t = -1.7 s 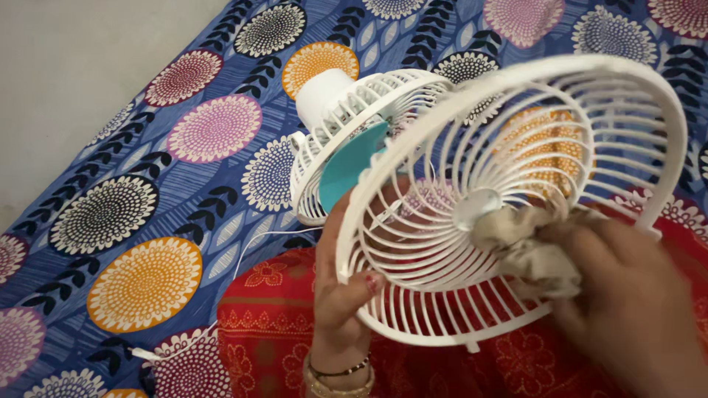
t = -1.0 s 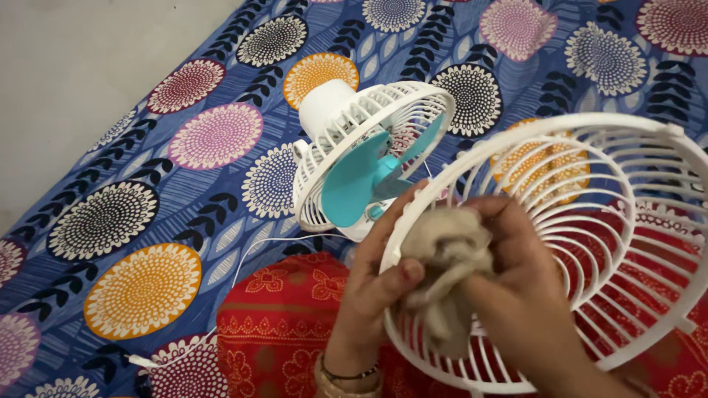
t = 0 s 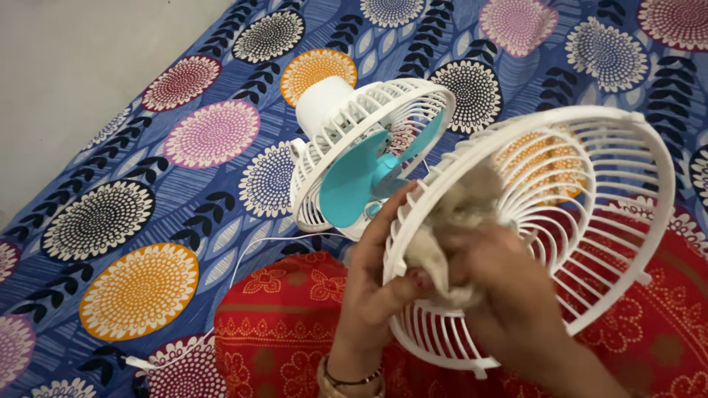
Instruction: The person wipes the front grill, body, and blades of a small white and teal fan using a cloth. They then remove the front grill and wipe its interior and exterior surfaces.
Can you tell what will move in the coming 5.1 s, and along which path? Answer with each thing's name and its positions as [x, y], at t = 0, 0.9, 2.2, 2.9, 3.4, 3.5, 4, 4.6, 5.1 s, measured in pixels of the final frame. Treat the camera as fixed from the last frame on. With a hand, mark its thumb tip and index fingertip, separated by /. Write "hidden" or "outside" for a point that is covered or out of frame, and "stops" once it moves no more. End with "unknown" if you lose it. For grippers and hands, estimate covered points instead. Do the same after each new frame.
white fan front grill: [529, 235] [521, 218] [575, 247] [495, 210] [471, 212] [473, 216] [486, 227] [480, 226] [499, 243]
beige cloth: [454, 230] [476, 222] [679, 307] [673, 225] [429, 244] [449, 209] [434, 222] [523, 187] [430, 224]
left hand: [422, 274]/[411, 185] [393, 267]/[392, 180] [387, 221]/[409, 187] [356, 277]/[366, 196] [350, 255]/[378, 194] [345, 267]/[377, 197] [390, 272]/[394, 211] [333, 255]/[377, 195] [374, 243]/[401, 201]
right hand: [451, 286]/[460, 284] [484, 238]/[502, 224] [479, 300]/[475, 260] [501, 264]/[500, 225] [444, 296]/[417, 271] [484, 252]/[462, 222] [447, 284]/[438, 251] [565, 229]/[572, 181] [423, 311]/[425, 253]

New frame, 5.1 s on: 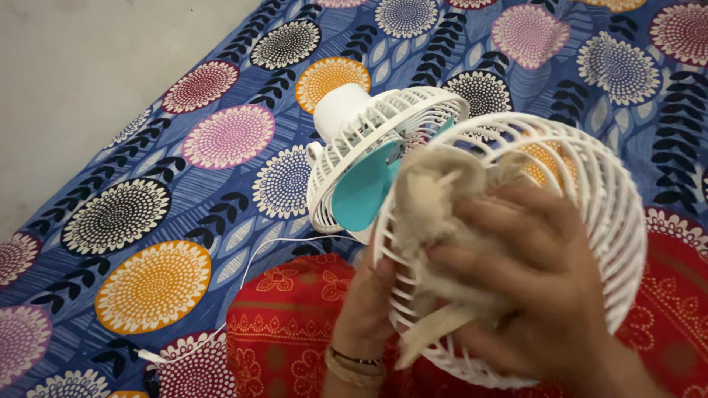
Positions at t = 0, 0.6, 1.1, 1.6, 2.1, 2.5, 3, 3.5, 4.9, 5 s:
white fan front grill: [510, 249] [470, 234] [469, 230] [481, 246] [496, 257] [485, 251] [501, 263] [477, 240] [475, 243] [474, 249]
beige cloth: [445, 227] [534, 210] [460, 319] [494, 204] [424, 229] [483, 247] [458, 251] [435, 346] [560, 264] [574, 231]
left hand: [386, 245]/[412, 205] [335, 259]/[373, 200] [333, 250]/[375, 197] [350, 247]/[391, 204] [367, 246]/[402, 207] [357, 246]/[398, 200] [378, 247]/[413, 208] [341, 243]/[385, 201] [342, 249]/[374, 204] [350, 251]/[379, 204]
right hand: [436, 312]/[440, 255] [540, 247]/[548, 210] [452, 335]/[459, 331] [519, 237]/[509, 183] [432, 277]/[431, 249] [521, 288]/[508, 256] [464, 296]/[458, 269] outside/[429, 386] [572, 285]/[576, 261] [590, 252]/[596, 237]

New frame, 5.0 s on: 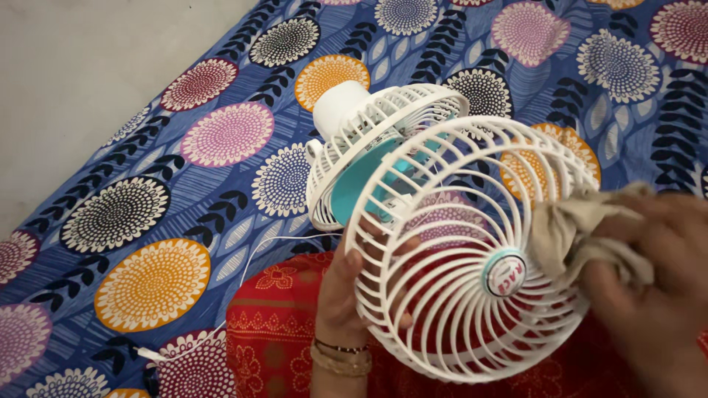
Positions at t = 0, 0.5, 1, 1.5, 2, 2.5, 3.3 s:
white fan front grill: [477, 249] [493, 269] [493, 261] [484, 253] [483, 271] [465, 249] [484, 272]
beige cloth: [577, 232] [485, 216] [426, 327] [530, 290] [490, 209] [527, 264] [407, 249]
left hand: [353, 250]/[383, 203] [370, 254]/[409, 206] [363, 253]/[396, 209] [355, 244]/[388, 210] [365, 246]/[398, 204] [341, 243]/[370, 198] [362, 234]/[403, 218]
right hand: [594, 254]/[599, 238] [497, 246]/[492, 215] [429, 368]/[432, 372] [527, 320]/[543, 284] [520, 236]/[510, 206] [542, 293]/[535, 268] [420, 299]/[406, 279]

